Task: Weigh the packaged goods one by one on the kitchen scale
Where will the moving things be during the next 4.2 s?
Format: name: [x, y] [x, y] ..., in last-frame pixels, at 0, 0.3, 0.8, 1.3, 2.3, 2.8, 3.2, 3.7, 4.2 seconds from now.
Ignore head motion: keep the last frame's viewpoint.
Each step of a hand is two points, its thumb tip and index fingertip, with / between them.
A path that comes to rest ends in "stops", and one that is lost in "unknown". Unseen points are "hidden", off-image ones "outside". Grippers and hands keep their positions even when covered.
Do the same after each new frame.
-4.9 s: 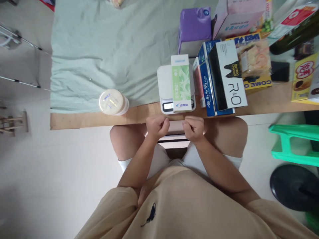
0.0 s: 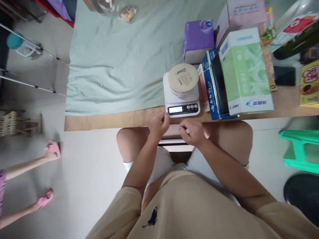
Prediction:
green and white toothpaste box: [246, 70] [246, 70] [246, 70] [246, 70] [246, 70] [245, 66] [247, 54] [180, 82] [133, 88]
cream Dove jar: [183, 80] [183, 80] [183, 80] [181, 79] [113, 88] stops
left hand: [165, 113]/[162, 123] [169, 115]/[165, 124] [170, 114]/[165, 124] [191, 93]/[172, 70] [128, 92]/[106, 80] [275, 124]/[259, 78] [272, 166]/[259, 87] [182, 112]/[180, 89] [168, 119]/[164, 130]
right hand: [180, 125]/[181, 128] [175, 124]/[178, 129] [175, 124]/[177, 129] [174, 126]/[176, 129] [180, 129]/[181, 135] unknown

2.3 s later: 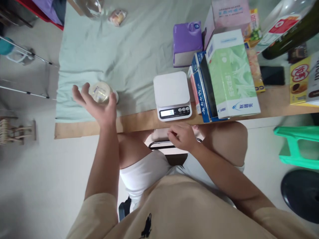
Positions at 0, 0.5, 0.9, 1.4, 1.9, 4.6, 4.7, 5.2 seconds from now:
green and white toothpaste box: [233, 74] [230, 70] [225, 61] [171, 86] [122, 94] stops
silver and black R&O toothpaste box: [208, 90] [208, 90] [208, 90] [208, 90] [208, 90] [208, 90] [208, 90] [219, 82]
left hand: [117, 98]/[94, 86] [261, 132]/[243, 83] [254, 182]/[237, 97] [171, 118]/[169, 94] [159, 124]/[156, 135] [179, 128]/[181, 131] [191, 129]/[194, 123] [244, 133]/[227, 93]

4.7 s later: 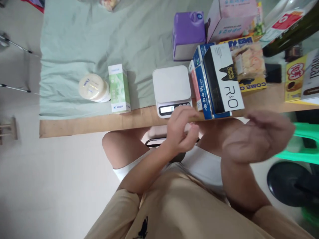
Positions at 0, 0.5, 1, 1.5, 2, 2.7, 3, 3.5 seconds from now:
silver and black R&O toothpaste box: [224, 78] [224, 76] [202, 78] [173, 84] stops
left hand: [197, 125]/[198, 119] [251, 129]/[232, 89] [220, 150]/[211, 95] [180, 118]/[174, 91] [159, 119]/[157, 131] [161, 118]/[158, 131] [157, 118]/[155, 133] [172, 120]/[169, 100]
right hand: [249, 131]/[242, 120] [228, 112]/[233, 93] unknown

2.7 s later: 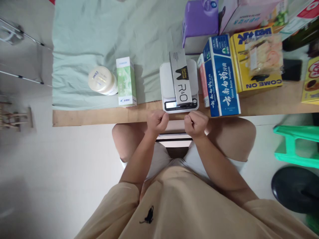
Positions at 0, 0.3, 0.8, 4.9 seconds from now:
left hand: [166, 112]/[162, 125] [163, 112]/[159, 127] [177, 114]/[176, 94] [212, 136]/[208, 102]
right hand: [187, 115]/[192, 126] [189, 119]/[195, 129] [184, 114]/[194, 92] [235, 117]/[248, 101]

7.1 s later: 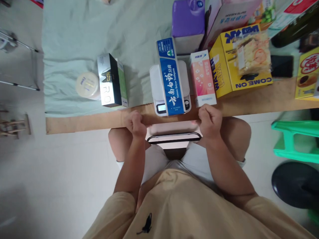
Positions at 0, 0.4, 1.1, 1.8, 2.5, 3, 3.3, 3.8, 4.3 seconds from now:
blue toothpaste box: [170, 76] [170, 76] [170, 76] [170, 76] [168, 79] [91, 69] [82, 74] [86, 74] [91, 75]
left hand: [134, 112]/[135, 126] [145, 110]/[138, 125] [144, 110]/[139, 125] [144, 110]/[138, 126] [177, 130]/[174, 100] [60, 134]/[85, 99] [58, 123]/[82, 96] [51, 121]/[84, 101] [159, 138]/[166, 127]
right hand: [202, 109]/[203, 120] [191, 108]/[199, 120] [186, 116]/[194, 125] [187, 119]/[194, 127] [171, 117]/[175, 94] [93, 120]/[92, 89] [92, 111]/[82, 86] [100, 118]/[87, 95] [185, 123]/[181, 123]

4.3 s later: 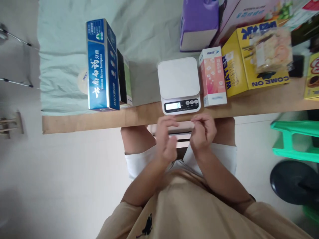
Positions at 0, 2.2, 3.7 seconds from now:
pink and white toothpaste box: [213, 76] [187, 75] [179, 74]
left hand: [175, 137]/[180, 125] [208, 132]/[205, 105] [159, 108]/[153, 120]
right hand: [198, 121]/[193, 121] [192, 111]/[199, 88] [217, 97]/[221, 111]

